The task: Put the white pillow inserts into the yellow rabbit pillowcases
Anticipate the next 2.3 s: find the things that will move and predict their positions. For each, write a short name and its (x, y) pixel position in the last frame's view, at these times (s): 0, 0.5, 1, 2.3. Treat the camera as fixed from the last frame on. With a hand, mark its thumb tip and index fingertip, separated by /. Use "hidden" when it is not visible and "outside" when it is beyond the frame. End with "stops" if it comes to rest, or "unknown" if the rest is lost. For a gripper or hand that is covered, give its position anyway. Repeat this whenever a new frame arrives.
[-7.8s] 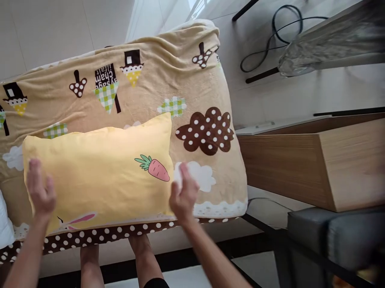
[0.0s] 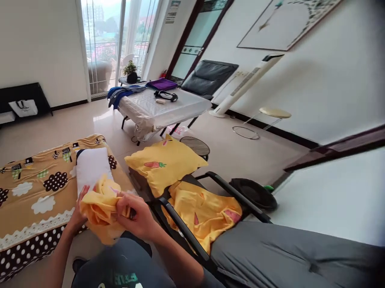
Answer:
yellow rabbit pillowcase: (105, 208) (25, 198) outside outside
left hand: (95, 208)/(91, 192) outside outside outside
right hand: (116, 210)/(121, 213) (66, 172)/(68, 167) (24, 184)/(9, 184) (9, 167)/(12, 163)

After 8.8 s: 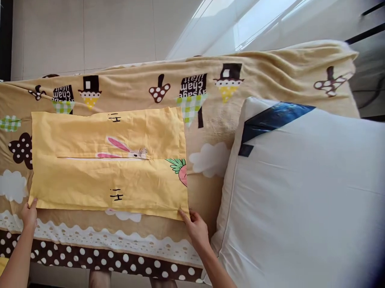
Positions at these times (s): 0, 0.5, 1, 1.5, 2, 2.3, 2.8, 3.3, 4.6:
right hand: (181, 212)/(183, 213) (170, 214)/(176, 206) (161, 209)/(167, 196) (153, 189)/(151, 176) (103, 144)/(101, 133) (169, 128)/(169, 120) (137, 150)/(139, 138) (100, 185)/(98, 172) (139, 194)/(136, 181)

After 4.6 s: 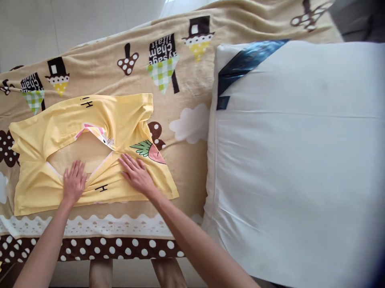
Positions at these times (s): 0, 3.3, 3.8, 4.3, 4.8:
yellow rabbit pillowcase: (90, 152) (72, 157) (72, 157) (72, 157) (68, 157)
white pillow insert with navy stripe: (295, 160) (173, 256) (187, 237) (181, 228) (185, 184)
right hand: (121, 172)/(117, 159) (91, 243)/(86, 222) (94, 231)/(91, 210) (87, 245)/(83, 204) (106, 168)/(99, 147)

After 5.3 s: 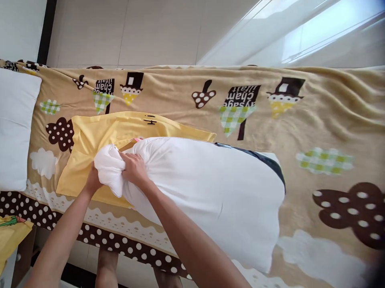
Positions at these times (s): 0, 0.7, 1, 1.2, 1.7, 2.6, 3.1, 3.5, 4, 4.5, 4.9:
yellow rabbit pillowcase: (113, 148) (110, 135) (108, 141) (107, 142) (106, 141) (102, 136) (102, 139) (106, 131) (102, 142) (95, 138) (102, 146)
white pillow insert with navy stripe: (199, 196) (223, 205) (224, 204) (228, 203) (223, 198) (237, 211) (214, 203) (211, 200) (232, 197) (210, 189) (216, 188)
right hand: (124, 168)/(115, 154) (114, 153)/(109, 149) (104, 166)/(103, 162) (106, 161)/(104, 156) (107, 165)/(102, 157) (115, 179)/(111, 178) (136, 195)/(127, 188) (148, 155)/(151, 141) (131, 157)/(126, 158) (163, 152)/(167, 149) (158, 149)/(153, 150)

